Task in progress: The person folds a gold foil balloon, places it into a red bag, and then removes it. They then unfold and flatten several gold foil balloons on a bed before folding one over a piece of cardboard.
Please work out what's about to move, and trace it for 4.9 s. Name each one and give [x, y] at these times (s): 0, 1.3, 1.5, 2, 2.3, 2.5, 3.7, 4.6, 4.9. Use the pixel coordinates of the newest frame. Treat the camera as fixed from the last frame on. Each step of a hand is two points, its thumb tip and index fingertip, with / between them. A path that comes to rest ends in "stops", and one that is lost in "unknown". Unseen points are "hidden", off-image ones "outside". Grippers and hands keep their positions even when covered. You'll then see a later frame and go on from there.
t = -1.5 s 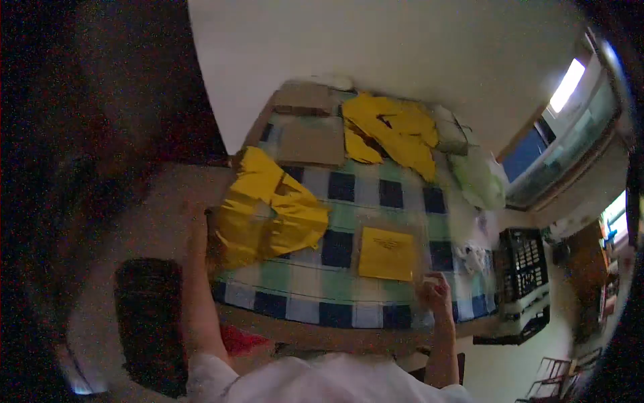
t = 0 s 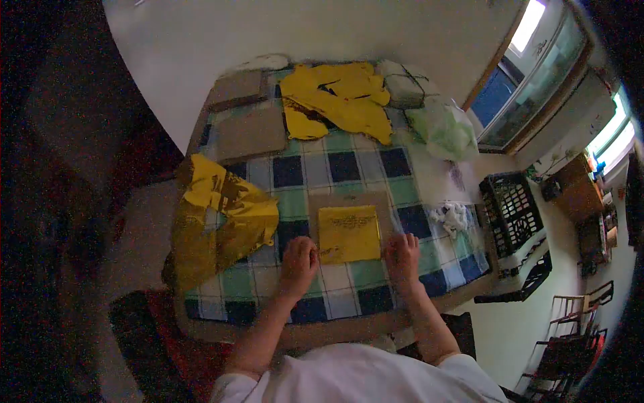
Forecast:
clear packet with folded gold balloon and cardboard backing: [348, 231] [129, 270] [122, 322] [144, 340] [144, 336] [150, 330] [168, 370] hidden hidden
left hand: [313, 254]/[310, 247] [168, 371]/[166, 367] [183, 368]/[177, 365] [173, 369]/[168, 363] [133, 339]/[119, 317] [135, 317]/[127, 300] [163, 380]/[164, 375] [233, 274]/[235, 268] [268, 227]/[267, 225]
right hand: [393, 244]/[395, 242] [153, 282]/[150, 271] [146, 319]/[144, 309] [221, 293]/[215, 291] [243, 278]/[238, 277] [260, 273]/[259, 273] [276, 263]/[272, 264] [285, 215]/[280, 211] [296, 205]/[290, 202]

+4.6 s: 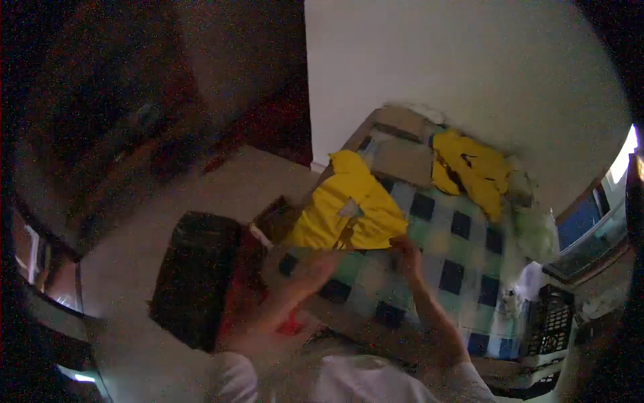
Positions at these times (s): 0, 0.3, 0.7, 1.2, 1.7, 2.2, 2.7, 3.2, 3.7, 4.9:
gold foil letter A balloon: [351, 204] [351, 204] [355, 205] [344, 218] [344, 221] [337, 217] [333, 227] [333, 224] [336, 228] [339, 224]
left hand: [330, 264]/[334, 261] [381, 246]/[380, 244] [385, 244]/[379, 239] [339, 208]/[337, 205] [327, 187]/[321, 184] [357, 233]/[350, 227] [355, 244]/[351, 239] [337, 269]/[335, 257] [322, 222]/[319, 217] [307, 262]/[299, 243]
right hand: [398, 244]/[395, 240] [411, 242]/[408, 237] [412, 246]/[407, 237] [382, 252]/[377, 244] [381, 259]/[377, 250] [380, 253]/[371, 240] [371, 268]/[373, 261] [365, 259]/[360, 250] [362, 258]/[358, 244] [367, 255]/[362, 243]

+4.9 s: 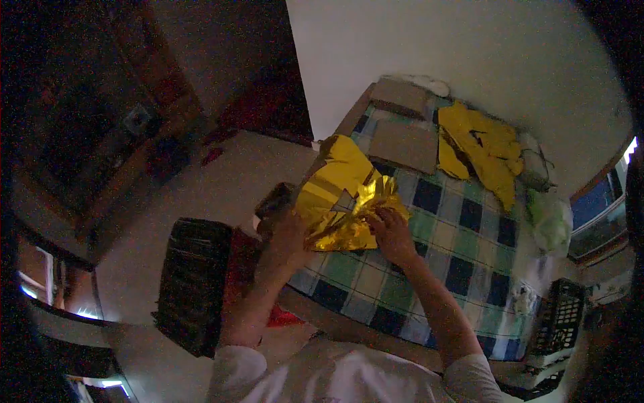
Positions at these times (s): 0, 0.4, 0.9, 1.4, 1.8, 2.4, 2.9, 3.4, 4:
gold foil letter A balloon: [348, 197] [346, 197] [341, 199] [352, 205] [356, 206] [344, 214] [333, 209] [343, 208] [366, 216]
left hand: [311, 235]/[303, 215] [276, 238]/[275, 220] [249, 218]/[248, 203] [347, 261]/[348, 225] [381, 225]/[366, 205] [310, 199]/[293, 200] [281, 189]/[269, 187] [311, 236]/[301, 218] [374, 174]/[368, 162]
right hand: [375, 231]/[370, 218] [381, 235]/[381, 221] [377, 244]/[378, 227] [382, 227]/[382, 217] [395, 236]/[395, 223] [385, 234]/[385, 220] [385, 232]/[384, 218] [390, 228]/[389, 211] [395, 233]/[393, 219]

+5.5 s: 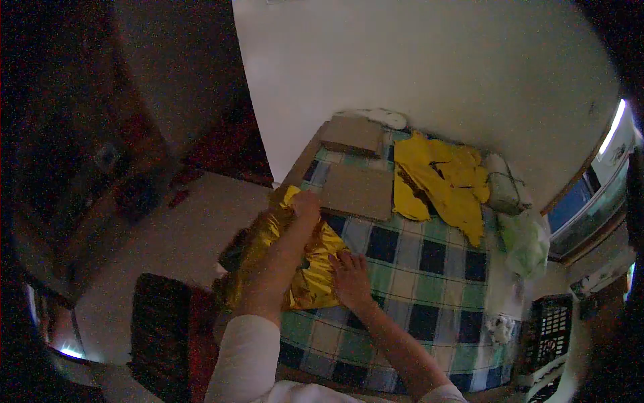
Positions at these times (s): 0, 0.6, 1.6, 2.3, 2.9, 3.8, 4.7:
gold foil letter A balloon: [310, 260] [303, 251] [285, 249] [286, 260] [204, 235] [302, 285] [417, 331]
left hand: [315, 204]/[307, 196] [277, 180]/[274, 180] [216, 259]/[209, 253] [206, 267]/[199, 263] [166, 231]/[160, 228] [243, 295]/[239, 289] [433, 291]/[435, 287]
right hand: [334, 274]/[332, 257] [335, 271]/[336, 258] [342, 268]/[339, 255] [342, 273]/[336, 259] [339, 274]/[336, 259] [382, 264]/[356, 250] [434, 352]/[430, 332]

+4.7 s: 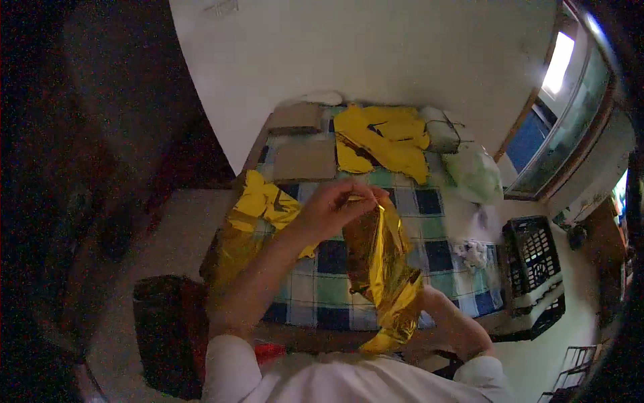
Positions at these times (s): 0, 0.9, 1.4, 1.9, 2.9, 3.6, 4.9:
gold foil letter A balloon: [383, 267] [397, 226] [383, 255] [387, 252] [386, 245] stops
long gold foil number 1 balloon: [384, 150] [384, 150] [384, 150] [384, 150] [397, 139] [392, 146] [454, 133]
left hand: [371, 206]/[372, 203] [323, 220]/[321, 193] [353, 270]/[350, 250] [375, 273]/[369, 246] [372, 118]/[355, 101] [405, 172]/[402, 170] [409, 157]/[409, 142]
right hand: [410, 288]/[401, 272] [441, 263]/[439, 251] [421, 271]/[420, 255] [406, 263]/[411, 243] [422, 184]/[419, 181] [419, 187]/[418, 186] [496, 158]/[497, 150]

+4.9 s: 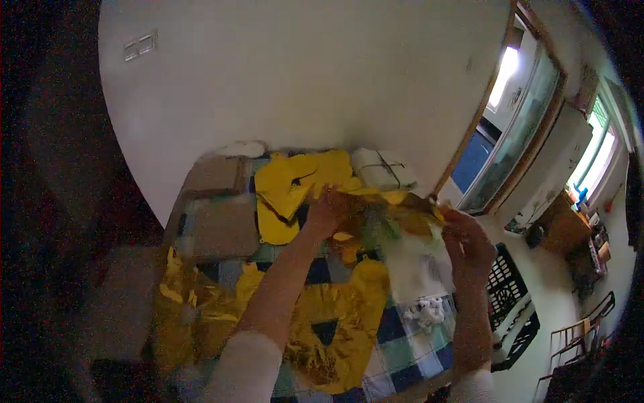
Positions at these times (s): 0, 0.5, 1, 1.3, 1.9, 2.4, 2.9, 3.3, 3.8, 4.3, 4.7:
long gold foil number 1 balloon: [387, 209] [489, 318] [500, 337] [424, 341] [377, 191] [349, 282] [330, 277] [322, 275] [326, 274] stops
left hand: [343, 215]/[342, 197] [334, 220]/[331, 201] [353, 238]/[346, 220] [319, 331]/[324, 313] [177, 254]/[175, 235] [274, 321]/[273, 302] [219, 302]/[216, 277] [309, 319]/[306, 300] [305, 320]/[301, 301] [330, 320]/[332, 303] [331, 322]/[333, 303]
right hand: [443, 232]/[445, 223] [538, 319]/[544, 310] [523, 350]/[533, 336] [457, 298]/[461, 291] [428, 135]/[431, 132] [368, 330]/[367, 324] [356, 339]/[351, 324] [336, 291]/[333, 272] [350, 281]/[351, 267] [364, 276]/[366, 260] [362, 274]/[365, 262]

